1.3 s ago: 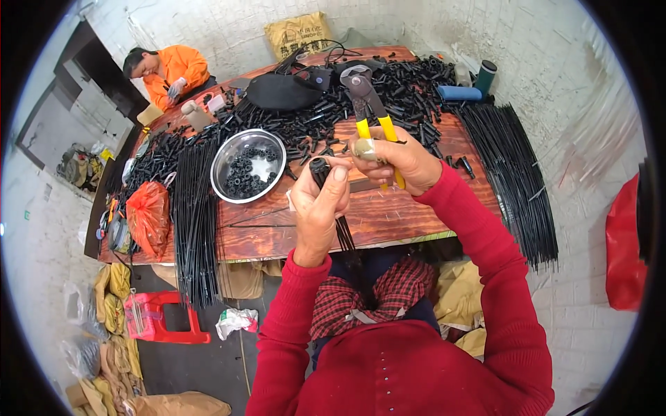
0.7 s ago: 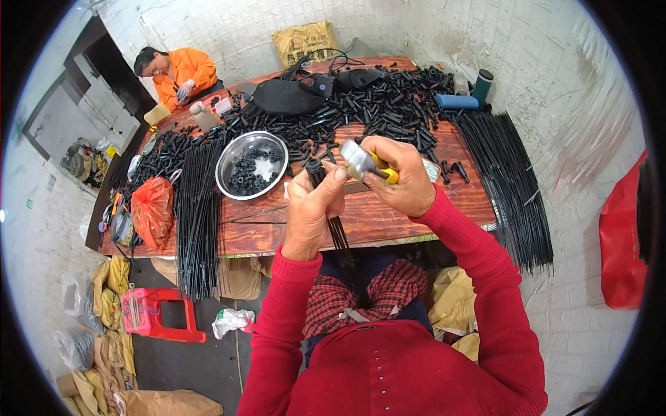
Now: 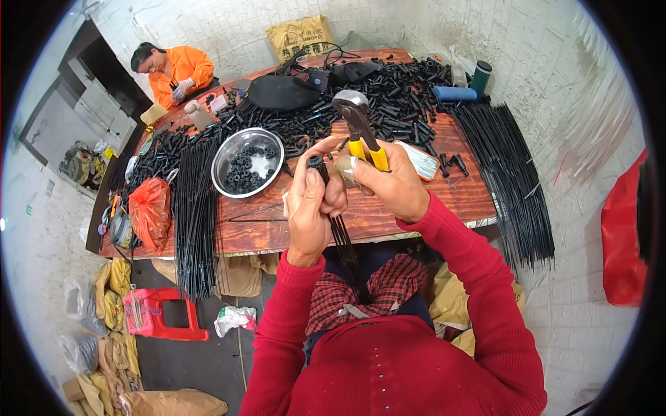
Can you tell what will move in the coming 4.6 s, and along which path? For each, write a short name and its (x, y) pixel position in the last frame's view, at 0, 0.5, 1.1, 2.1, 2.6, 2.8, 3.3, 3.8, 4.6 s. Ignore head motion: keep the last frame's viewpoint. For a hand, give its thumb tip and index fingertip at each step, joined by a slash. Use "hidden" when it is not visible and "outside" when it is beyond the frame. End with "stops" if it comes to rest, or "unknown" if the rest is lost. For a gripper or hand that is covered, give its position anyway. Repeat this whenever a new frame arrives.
yellow-handled pliers: (363, 135) (362, 130) (364, 132) (373, 173) (373, 172) (373, 161) (367, 167) (348, 168) (348, 162)
bundle of black umbrella ribs: (338, 227) (338, 227) (340, 227) (329, 229) (331, 229) (334, 226) (329, 228) (327, 222) (321, 227)
left hand: (312, 167)/(332, 142) (317, 167)/(336, 146) (323, 169)/(337, 146) (306, 169)/(330, 151) (312, 168)/(332, 154) (316, 162)/(331, 147) (311, 165)/(326, 152) (296, 155)/(311, 141) (283, 161)/(310, 152)
right hand: (349, 165)/(337, 155) (345, 162)/(333, 153) (346, 163)/(337, 156) (374, 189)/(352, 175) (374, 183)/(383, 195) (385, 170)/(386, 160) (370, 176)/(381, 191) (357, 172)/(356, 161) (352, 167)/(345, 152)

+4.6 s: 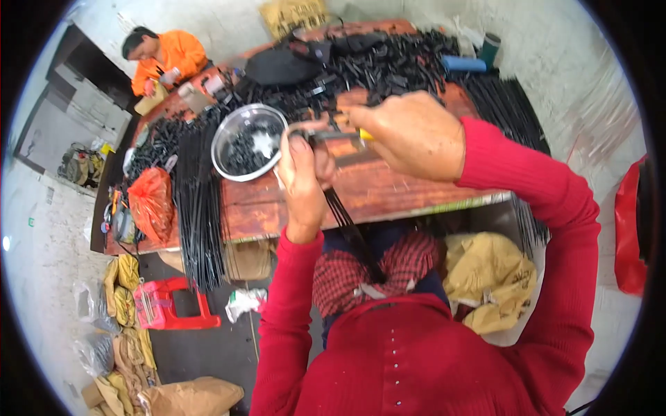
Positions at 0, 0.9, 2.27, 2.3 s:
yellow-handled pliers: (361, 134) (386, 180) stops
bundle of black umbrella ribs: (337, 208) (257, 223) (194, 201) (194, 200)
left hand: (291, 136)/(320, 125) (205, 203)/(225, 194) (186, 207)/(179, 196) (185, 206)/(177, 196)
right hand: (369, 140)/(360, 123) (389, 191)/(386, 176) (476, 124)/(470, 121) (482, 115)/(477, 112)

